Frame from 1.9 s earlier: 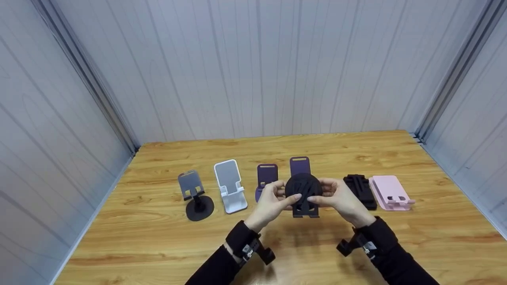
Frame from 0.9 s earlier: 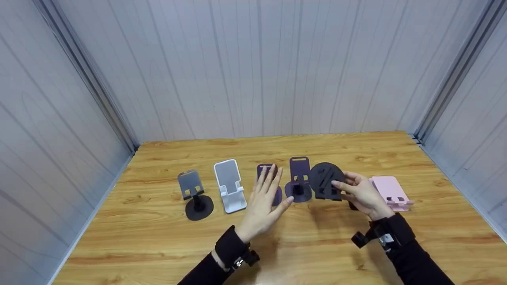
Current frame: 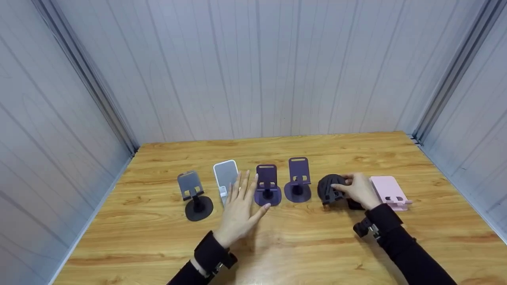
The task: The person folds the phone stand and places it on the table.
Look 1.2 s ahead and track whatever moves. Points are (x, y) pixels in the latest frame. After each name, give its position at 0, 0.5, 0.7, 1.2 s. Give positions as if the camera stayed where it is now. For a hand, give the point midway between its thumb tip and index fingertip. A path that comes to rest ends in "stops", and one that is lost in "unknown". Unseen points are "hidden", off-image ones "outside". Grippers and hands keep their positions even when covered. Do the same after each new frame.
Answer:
right hand: (334, 179) (333, 182) (332, 186) (331, 189)

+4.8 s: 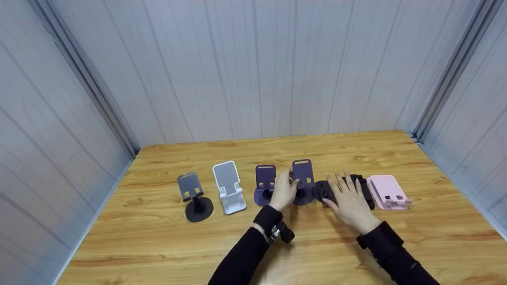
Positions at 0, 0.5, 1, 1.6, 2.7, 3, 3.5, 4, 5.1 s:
right hand: (323, 185) (322, 186) (318, 176) (309, 183) (318, 173) (319, 173) (318, 173) (315, 176) (313, 178)

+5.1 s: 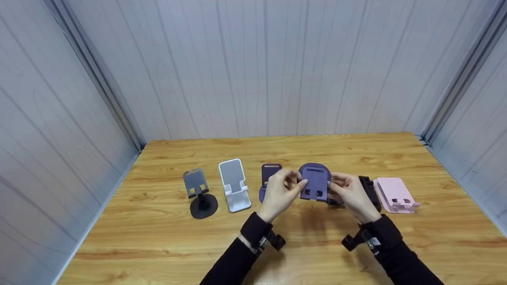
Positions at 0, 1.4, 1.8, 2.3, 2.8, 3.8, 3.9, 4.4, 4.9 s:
purple round-base phone stand: (314, 182) (311, 186) (315, 178) (306, 190) (303, 193) stops
left hand: (302, 177) (302, 182) (288, 169) (272, 180) (268, 183) (267, 184) (267, 184) (266, 184) (263, 180)
right hand: (320, 178) (315, 181) (319, 173) (310, 180) (306, 184) (298, 187) (297, 189) (295, 187) (300, 184)

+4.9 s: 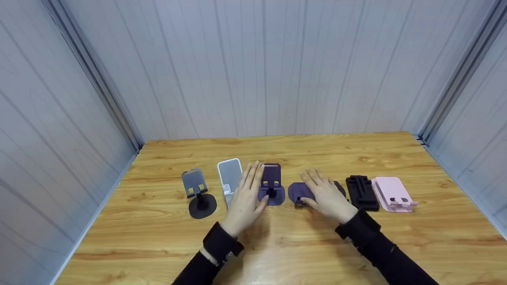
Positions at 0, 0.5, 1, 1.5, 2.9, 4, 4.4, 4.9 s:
dark purple round-base phone stand: (273, 184) (273, 184) (274, 185) (275, 185) (297, 186) (303, 186) stops
left hand: (262, 180) (261, 166) (263, 169) (264, 170) (289, 169) (288, 178) (284, 176) (289, 181)
right hand: (299, 184) (305, 186) (306, 186) (305, 187) (297, 187) (303, 184) (302, 184) (309, 179)

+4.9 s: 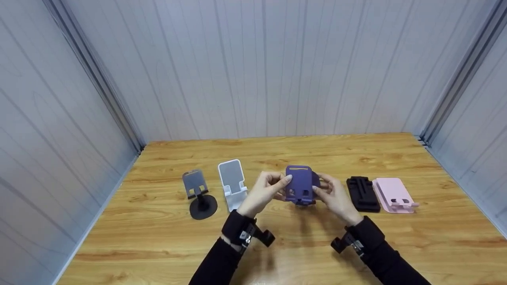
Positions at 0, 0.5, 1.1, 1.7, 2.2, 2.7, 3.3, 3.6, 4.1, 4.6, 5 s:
dark purple round-base phone stand: (300, 185) (302, 188) (303, 189) (304, 187) (305, 186) (303, 185) (303, 186) (303, 187) (301, 187) (290, 190) (278, 193)
left hand: (289, 182) (292, 188) (293, 189) (294, 186) (295, 184) (294, 183) (295, 182) (295, 184) (292, 182) (262, 165) (251, 168)
right hand: (309, 180) (312, 175) (314, 175) (314, 177) (311, 179) (308, 176) (307, 180) (306, 181) (306, 179) (292, 181) (280, 181)

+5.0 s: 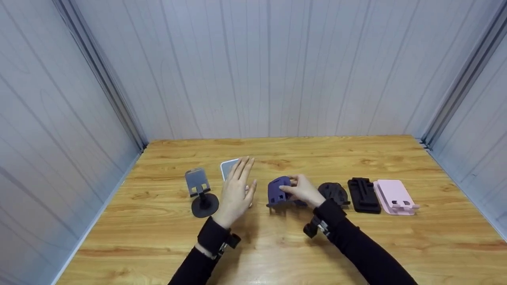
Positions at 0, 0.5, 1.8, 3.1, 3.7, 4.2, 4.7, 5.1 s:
white folding phone stand: (229, 170) (229, 170) (229, 170) (229, 170) (235, 181) (238, 180) (260, 178) (277, 180)
left hand: (253, 167) (250, 167) (249, 168) (222, 164) (222, 171) (225, 170) (245, 165) (263, 164)
right hand: (282, 181) (275, 183) (272, 189) (283, 180) (289, 183) stops

